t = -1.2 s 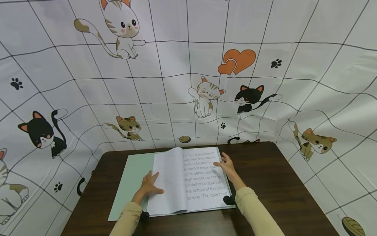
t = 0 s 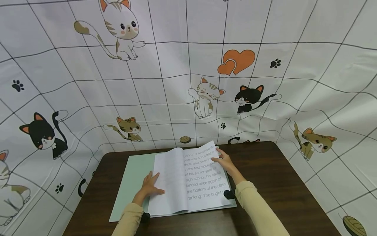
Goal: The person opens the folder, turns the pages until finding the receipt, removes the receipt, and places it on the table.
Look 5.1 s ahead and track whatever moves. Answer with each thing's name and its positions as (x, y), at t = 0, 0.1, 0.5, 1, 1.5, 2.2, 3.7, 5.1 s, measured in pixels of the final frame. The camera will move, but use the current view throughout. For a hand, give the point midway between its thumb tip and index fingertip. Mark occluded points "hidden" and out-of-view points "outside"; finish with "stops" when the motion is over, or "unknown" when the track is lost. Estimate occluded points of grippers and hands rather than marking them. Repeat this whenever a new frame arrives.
right hand: (212, 153) (212, 153) (211, 154) (211, 154) (210, 156) (211, 158) (207, 159) (205, 165)

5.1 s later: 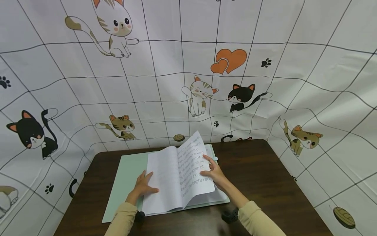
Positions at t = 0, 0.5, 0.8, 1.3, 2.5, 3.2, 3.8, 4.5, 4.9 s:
white printed page: (194, 170) (194, 170) (195, 170) (191, 170) (183, 170) (178, 171) (175, 171) (172, 172) (167, 175)
left hand: (155, 180) (157, 177) (163, 167) (177, 154) (185, 145) (175, 148) (168, 153) (163, 162) (157, 167)
right hand: (199, 163) (200, 166) (199, 166) (197, 166) (183, 177) (178, 182) (178, 178) (184, 176) (191, 174)

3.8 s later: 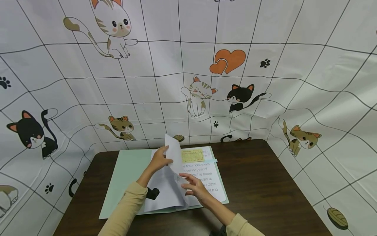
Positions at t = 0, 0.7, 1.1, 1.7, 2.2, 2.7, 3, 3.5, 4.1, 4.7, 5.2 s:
white printed page: (174, 171) (172, 173) (166, 176) (164, 180) stops
yellow paper receipt: (192, 155) (192, 155) (192, 155) (192, 155) (192, 155) (192, 155) (192, 155) (192, 155) (192, 155) (187, 150) (186, 149)
left hand: (168, 153) (163, 162) (156, 167) (153, 173) (153, 175) (154, 178) (155, 176) (153, 178) (155, 176) (153, 178) (153, 178)
right hand: (178, 179) (184, 177) (190, 174) (199, 169) (203, 160) (206, 155) (204, 155) (199, 159) (197, 161) (198, 156) (198, 155)

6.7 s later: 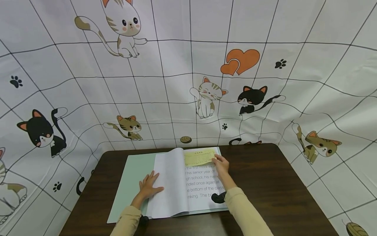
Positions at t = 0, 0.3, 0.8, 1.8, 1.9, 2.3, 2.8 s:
yellow paper receipt: (200, 157) (203, 158) (208, 163) (224, 170) (226, 171) (235, 173) (243, 174)
right hand: (211, 156) (214, 157) (219, 161) (237, 169) (239, 170) (248, 172) (256, 172)

